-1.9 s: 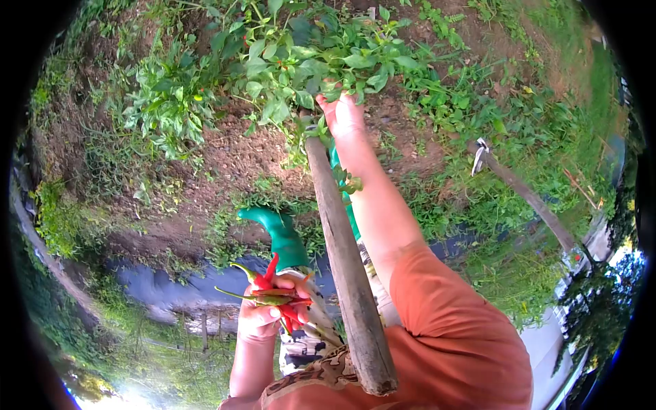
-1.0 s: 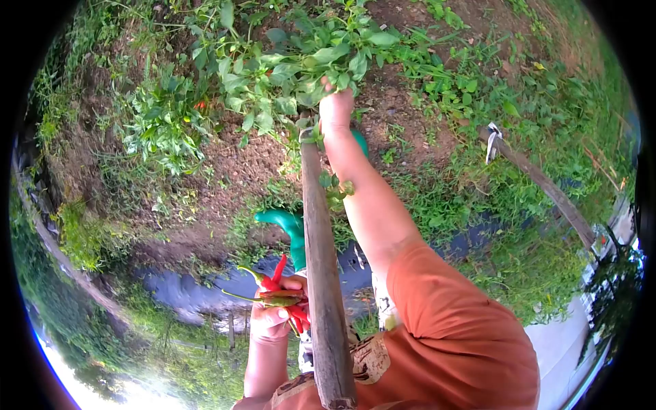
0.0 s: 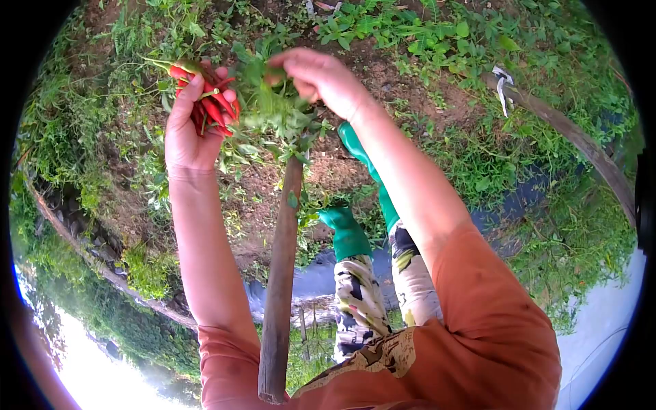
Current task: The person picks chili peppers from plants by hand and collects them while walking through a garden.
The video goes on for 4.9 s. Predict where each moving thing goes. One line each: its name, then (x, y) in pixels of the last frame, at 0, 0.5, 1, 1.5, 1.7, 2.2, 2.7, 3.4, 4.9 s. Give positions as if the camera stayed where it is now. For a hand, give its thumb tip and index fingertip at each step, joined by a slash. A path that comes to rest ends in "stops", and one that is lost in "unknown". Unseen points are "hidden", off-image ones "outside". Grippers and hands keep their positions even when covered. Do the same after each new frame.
bunch of red and green chili peppers: (204, 96) (264, 142) (271, 145) (263, 147) (262, 150) (256, 153) (251, 156) (237, 166) (245, 261)
left hand: (193, 77)/(209, 63) (275, 135)/(278, 128) (279, 144)/(282, 132) (268, 146)/(273, 131) (266, 149)/(273, 134) (260, 150)/(267, 133) (253, 154)/(263, 137) (239, 164)/(248, 145) (243, 267)/(250, 247)
right hand: (285, 68)/(272, 68) (310, 94)/(309, 88) (276, 93)/(271, 84) (267, 81)/(268, 75) (273, 91)/(271, 89) (259, 87)/(263, 88) (273, 81)/(276, 84) (310, 82)/(307, 78) (216, 114)/(215, 111)

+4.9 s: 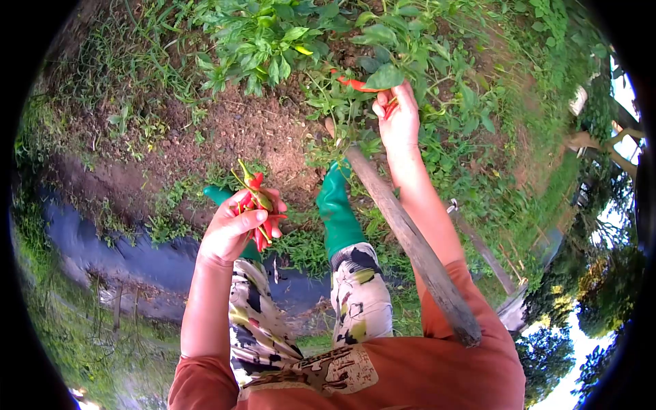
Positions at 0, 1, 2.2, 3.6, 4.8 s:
bunch of red and green chili peppers: (257, 206) (262, 210) (219, 243) (211, 234) (198, 237)
long curved red-orange chili pepper: (361, 86) (388, 143) (342, 83) hidden (286, 112)
short red chili pepper: hidden hidden hidden (292, 69) (282, 85)
left hand: (263, 213)/(273, 193) (269, 217)/(277, 197) (220, 249)/(232, 230) (211, 241)/(226, 222) (198, 242)/(210, 226)
right hand: (401, 83)/(391, 74) (409, 89)/(397, 85) (324, 69)/(321, 77) (354, 60)/(357, 45) (286, 77)/(295, 69)

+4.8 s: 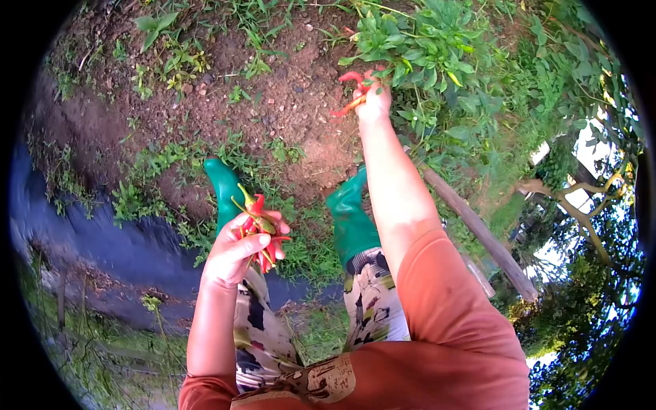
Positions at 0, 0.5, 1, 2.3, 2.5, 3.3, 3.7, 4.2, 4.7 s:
bunch of red and green chili peppers: (259, 230) (280, 230) (286, 237) (304, 213) (313, 224) (312, 254) (302, 214) (356, 255) (235, 355)
long curved red-orange chili pepper: (351, 106) (359, 99) (378, 122) (391, 231) (370, 242) (376, 243) (388, 234) hidden hidden
short red chili pepper: (353, 78) (372, 83) (383, 107) (350, 194) (333, 205) (325, 215) (318, 182) hidden hidden
small orange-red chili piece: hidden hidden hidden hidden hidden (291, 165) (316, 90) stops
left hand: (266, 237)/(276, 216) (291, 240)/(298, 218) (296, 245)/(300, 225) (318, 228)/(320, 182) (329, 239)/(333, 205) (314, 276)/(332, 231) (307, 219)/(312, 180) (363, 253)/(350, 196) (259, 376)/(247, 273)
right hand: (370, 73)/(377, 69) (399, 69)/(397, 65) (416, 92)/(411, 88) (375, 172)/(362, 159) (344, 189)/(329, 181) (353, 206)/(346, 200) (376, 196)/(381, 151) (389, 218)/(411, 180) (228, 339)/(229, 306)

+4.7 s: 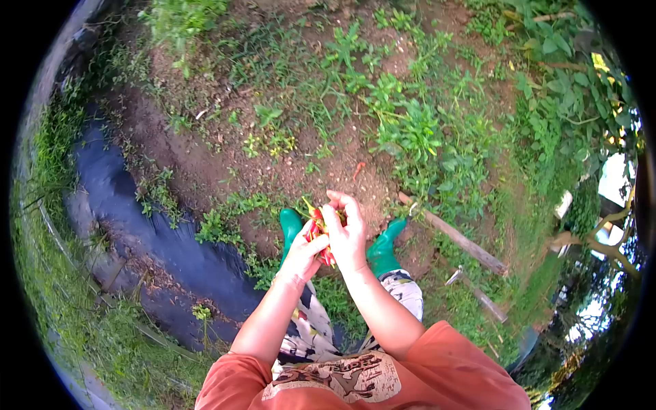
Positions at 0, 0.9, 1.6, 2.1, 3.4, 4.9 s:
bunch of red and green chili peppers: (321, 232) (217, 228) (146, 63) (101, 70) (85, 34) hidden
left hand: (329, 235)/(330, 211) (220, 234)/(229, 200) (147, 68)/(175, 59) (99, 72)/(124, 64) (80, 37)/(107, 32) unknown
right hand: (328, 208)/(331, 197) (226, 211)/(229, 176) (134, 52)/(173, 26) (91, 65)/(122, 41) (70, 45)/(98, 10) outside

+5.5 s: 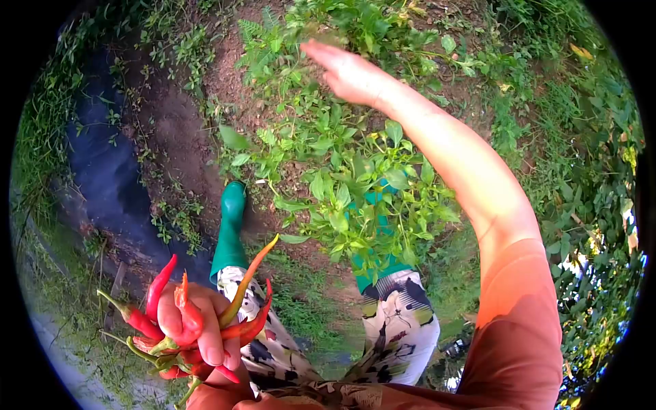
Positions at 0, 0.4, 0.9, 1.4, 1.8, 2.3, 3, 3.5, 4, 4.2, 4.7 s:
bunch of red and green chili peppers: (190, 330) (190, 324) (202, 330) (235, 400) outside hidden hidden outside outside outside outside
left hand: (164, 367)/(166, 329) (172, 348)/(169, 325) (172, 345)/(186, 332) outside unknown
right hand: (340, 66)/(314, 41) (381, 15)/(399, 6) (407, 20)/(401, 4) (481, 119)/(454, 97) (406, 324)/(400, 320) (352, 389)/(352, 379) (350, 391)/(344, 388) (306, 393)/(305, 390) outside/(303, 409) outside (307, 407)/(308, 404)

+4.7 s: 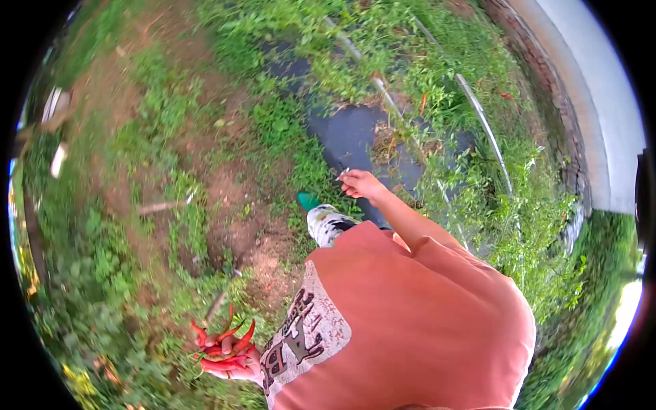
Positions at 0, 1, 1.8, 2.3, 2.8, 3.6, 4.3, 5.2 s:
bunch of red and green chili peppers: (223, 348) (105, 67) outside outside outside outside outside outside
slender red chili pepper: (422, 102) (422, 102) outside outside outside outside outside outside
left hand: (203, 365)/(196, 337) (87, 71)/(100, 63) outside outside outside unknown
right hand: (344, 178)/(341, 180) outside outside outside outside outside outside outside

